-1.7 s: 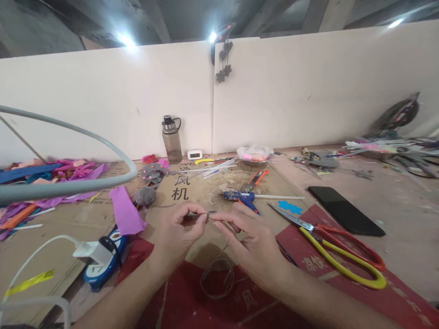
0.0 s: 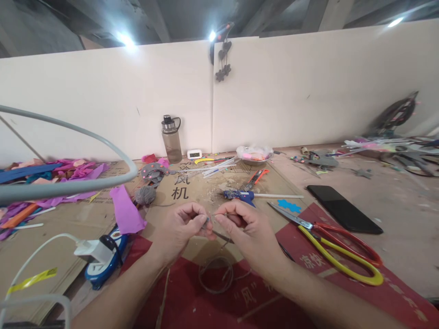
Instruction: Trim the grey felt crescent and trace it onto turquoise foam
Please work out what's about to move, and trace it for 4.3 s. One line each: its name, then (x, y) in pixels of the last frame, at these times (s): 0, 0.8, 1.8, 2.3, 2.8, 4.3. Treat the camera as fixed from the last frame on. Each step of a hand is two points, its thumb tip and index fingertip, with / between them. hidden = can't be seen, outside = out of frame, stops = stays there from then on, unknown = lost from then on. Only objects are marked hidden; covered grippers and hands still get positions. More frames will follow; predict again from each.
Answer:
grey felt crescent: (214, 228) (202, 230) (195, 215) (187, 211) (188, 209) (184, 204)
scissors with red and yellow handles: (320, 237) (320, 237) (320, 237) (309, 232) hidden (218, 241)
thin grey looped cord: (217, 273) (220, 272) (211, 237) (199, 236) (200, 232) (196, 224)
left hand: (208, 216)/(205, 222) (199, 208)/(197, 214) (188, 197)/(186, 202) (181, 191)/(185, 198) (182, 192)/(185, 198) (185, 195)/(184, 199)
right hand: (219, 215)/(218, 222) (215, 210)/(217, 217) (219, 211)/(217, 212) (334, 238)/(316, 233) unknown

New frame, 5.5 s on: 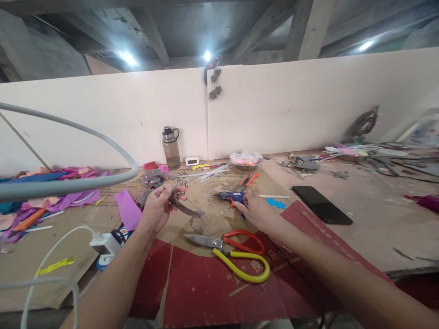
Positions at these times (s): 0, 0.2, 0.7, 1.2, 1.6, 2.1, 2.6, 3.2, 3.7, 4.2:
grey felt crescent: (182, 207) (181, 207) (189, 210) (192, 208) stops
blue hot glue gun: (235, 197) (236, 198) (232, 174) (224, 184) stops
left hand: (174, 187)/(175, 192) (173, 186)/(174, 190) (187, 189)/(188, 194) (192, 190)/(190, 196) (191, 191)/(189, 198) (191, 191)/(189, 199) stops
right hand: (237, 201)/(241, 201) (241, 208)/(240, 207) (231, 191)/(229, 180) (224, 196)/(225, 198) (225, 198)/(226, 201) (224, 199)/(227, 202) (225, 200)/(226, 203) (225, 199)/(226, 202) stops

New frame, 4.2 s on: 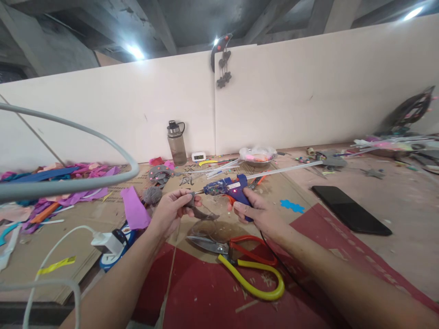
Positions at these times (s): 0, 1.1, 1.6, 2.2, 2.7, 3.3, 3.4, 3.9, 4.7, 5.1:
grey felt crescent: (197, 211) (198, 211) (197, 211) (197, 211) (197, 210) (192, 193) (192, 192) (195, 198) (198, 218) (198, 220)
thin grey looped cord: (209, 230) (208, 230) (208, 231) (208, 230) (208, 229) (205, 210) (204, 201) (209, 210) (216, 251) (213, 254)
left hand: (195, 195)/(194, 197) (194, 195)/(191, 199) (194, 195)/(191, 199) (195, 196)/(192, 199) (193, 194)/(191, 199) (192, 199)/(190, 198) (191, 200)/(188, 197) (189, 196)/(184, 195) (190, 200)/(192, 199) (192, 199)/(194, 199)

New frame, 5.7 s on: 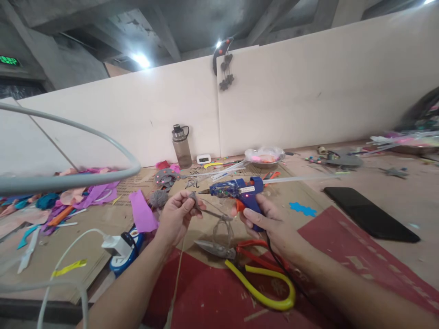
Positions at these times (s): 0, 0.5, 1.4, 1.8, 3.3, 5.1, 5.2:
grey felt crescent: (203, 209) (202, 204) (193, 201) (201, 207) (197, 222) (197, 215) (195, 215)
blue hot glue gun: (244, 191) (242, 193) (246, 199) (245, 199) (246, 198) (244, 224) (244, 224)
thin grey looped cord: (223, 231) (219, 221) (208, 216) (204, 215) (218, 248) hidden hidden
right hand: (243, 209)/(242, 206) (241, 210)/(240, 207) (247, 216)/(241, 208) (244, 217)/(240, 210) (251, 204)/(255, 208) unknown

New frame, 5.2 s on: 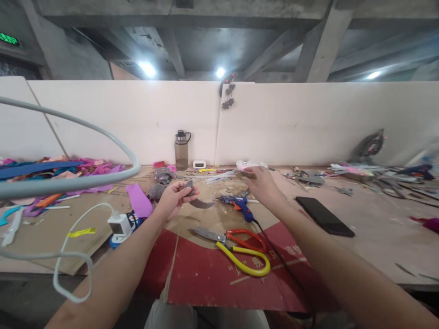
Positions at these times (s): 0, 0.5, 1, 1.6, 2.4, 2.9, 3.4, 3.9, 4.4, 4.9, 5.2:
grey felt crescent: (196, 201) (194, 178) (199, 171) (207, 184) (222, 193) (214, 193) (221, 202) (202, 182) (203, 184) (213, 192) (212, 191)
left hand: (192, 188)/(191, 187) (203, 199)/(205, 196) (209, 193)/(213, 191) (205, 194)/(209, 198) (209, 183)/(214, 192) (212, 191)/(207, 198) (223, 199)/(216, 205) (202, 183)/(195, 188) (202, 183)/(195, 189) (211, 189)/(205, 196) (210, 189)/(205, 196)
right hand: (247, 177)/(246, 171) (233, 187)/(229, 190) (234, 188)/(230, 190) (233, 184)/(226, 186) (236, 184)/(236, 189) (228, 192)/(228, 195) (227, 194)/(227, 195) (235, 193)/(236, 199) (230, 194)/(230, 193) (227, 194)/(224, 190) (229, 192)/(221, 193)

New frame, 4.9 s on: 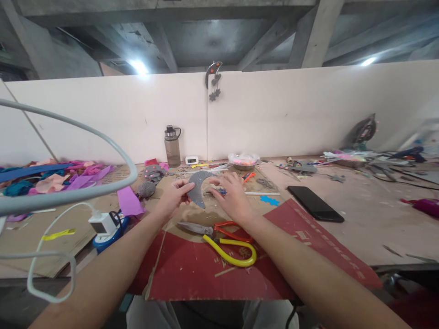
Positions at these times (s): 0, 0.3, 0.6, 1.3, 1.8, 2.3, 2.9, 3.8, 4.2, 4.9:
grey felt crescent: (197, 186) (196, 185) (197, 186) (197, 185) (193, 184) (205, 172) (201, 184) (170, 174) (180, 174) (189, 178)
left hand: (195, 184)/(190, 191) (194, 183)/(189, 191) (196, 184)/(192, 191) (196, 185)/(191, 191) (191, 183)/(185, 189) (188, 174)/(196, 189) (204, 192)/(201, 194) (176, 179)/(172, 181) (184, 179)/(180, 179) (191, 183)/(189, 179)
right hand: (212, 188)/(209, 184) (212, 185)/(205, 187) (209, 186)/(202, 190) (215, 183)/(216, 190) (219, 180)/(222, 182) (213, 186)/(215, 199) (210, 189)/(212, 198) (248, 169)/(242, 186) (205, 197)/(207, 207) (204, 198)/(204, 198)

